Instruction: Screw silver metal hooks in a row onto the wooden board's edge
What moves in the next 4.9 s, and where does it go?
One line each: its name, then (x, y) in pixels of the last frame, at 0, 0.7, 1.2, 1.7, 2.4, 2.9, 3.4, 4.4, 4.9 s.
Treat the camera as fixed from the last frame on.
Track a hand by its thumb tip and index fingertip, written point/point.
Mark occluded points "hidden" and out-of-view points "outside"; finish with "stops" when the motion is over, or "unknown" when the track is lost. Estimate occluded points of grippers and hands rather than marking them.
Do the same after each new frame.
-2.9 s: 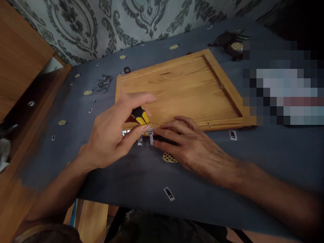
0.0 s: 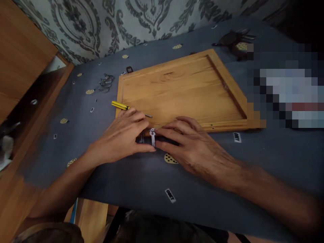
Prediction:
yellow and black screwdriver: (129, 109) (129, 109) (129, 109) (129, 109) (129, 110) (130, 106) (117, 103) (132, 113) (133, 114)
left hand: (156, 148)/(148, 133) (156, 148)/(148, 135) (156, 148)/(145, 137) (150, 139)/(145, 126) (121, 102)/(117, 104) (123, 94)/(114, 96) (101, 77)/(107, 68) (123, 99)/(127, 86) (128, 106)/(137, 88)
right hand: (166, 144)/(155, 146) (169, 140)/(154, 136) (168, 141)/(153, 139) (172, 140)/(154, 142) (170, 143)/(153, 142) (172, 142)/(153, 142) (168, 144)/(152, 142) stops

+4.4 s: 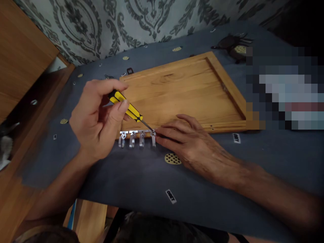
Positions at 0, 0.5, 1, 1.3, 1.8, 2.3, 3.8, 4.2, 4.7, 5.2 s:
yellow and black screwdriver: (134, 113) (135, 114) (136, 111) (136, 110) (127, 104) (133, 109) (144, 111) (135, 108) (140, 111) (141, 114)
left hand: (125, 100)/(130, 86) (130, 107)/(139, 88) (140, 112)/(140, 77) (147, 115)/(141, 83) (136, 111)/(124, 64) (143, 119)/(137, 74) (147, 119)/(158, 79) (139, 113)/(142, 73) (143, 117)/(149, 79) (154, 122)/(150, 86)

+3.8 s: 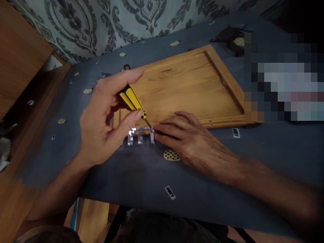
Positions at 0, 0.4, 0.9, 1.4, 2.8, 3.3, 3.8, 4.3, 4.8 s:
yellow and black screwdriver: (137, 106) (127, 103) (134, 107) (135, 110) (133, 106) (135, 107) (138, 110) (135, 109) (120, 100)
left hand: (143, 115)/(152, 72) (134, 109)/(133, 66) (139, 114)/(142, 72) (150, 118)/(143, 80) (144, 115)/(142, 73) (143, 116)/(138, 73) (147, 119)/(148, 77) (149, 139)/(144, 85) (136, 109)/(117, 63)

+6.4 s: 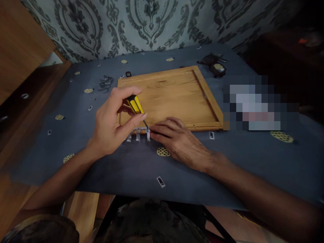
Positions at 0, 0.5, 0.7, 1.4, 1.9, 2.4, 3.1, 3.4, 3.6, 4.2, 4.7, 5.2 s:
yellow and black screwdriver: (139, 111) (139, 109) (139, 110) (135, 105) (139, 110) (141, 110) (142, 109) (144, 110) (145, 109) (141, 109) (137, 106) (136, 108)
left hand: (145, 116)/(145, 91) (143, 114)/(144, 86) (147, 115)/(145, 89) (139, 109)/(139, 82) (143, 114)/(145, 88) (142, 116)/(150, 89) (144, 116)/(148, 84) (144, 112)/(147, 82) (142, 113)/(146, 88) (141, 115)/(136, 76) (140, 108)/(136, 83) (140, 111)/(139, 87)

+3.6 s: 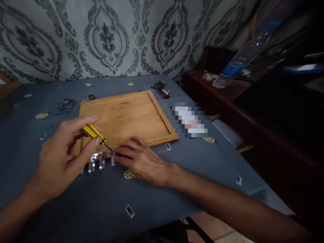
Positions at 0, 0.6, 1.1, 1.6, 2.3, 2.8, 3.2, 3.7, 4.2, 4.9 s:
yellow and black screwdriver: (98, 136) (94, 137) (89, 135) (88, 137) (90, 139) (92, 141) (92, 138) (90, 137) (88, 138) (91, 141)
left hand: (97, 139)/(96, 117) (97, 141)/(81, 109) (93, 135)/(84, 114) (94, 139)/(86, 118) (95, 141)/(87, 120) (104, 147)/(92, 122) (100, 144)/(91, 118) (96, 141)/(88, 116) (103, 147)/(87, 118) (103, 144)/(95, 121)
right hand: (120, 163)/(112, 159) (120, 162)/(113, 159) (125, 159)/(113, 159) stops

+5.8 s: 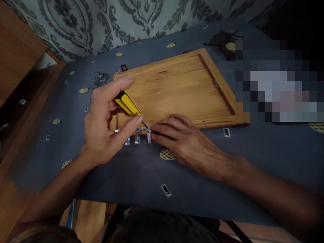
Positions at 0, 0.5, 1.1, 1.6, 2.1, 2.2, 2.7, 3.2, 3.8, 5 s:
yellow and black screwdriver: (133, 109) (127, 106) (130, 109) (133, 112) (133, 109) (135, 111) (133, 108) (128, 108) (133, 112) (140, 107)
left hand: (142, 120)/(140, 78) (138, 116)/(130, 71) (142, 122)/(134, 77) (146, 123)/(138, 81) (144, 119)/(140, 80) (145, 119)/(141, 82) (147, 120)/(138, 78) (142, 120)/(133, 77) (150, 125)/(140, 83) (145, 121)/(156, 81)

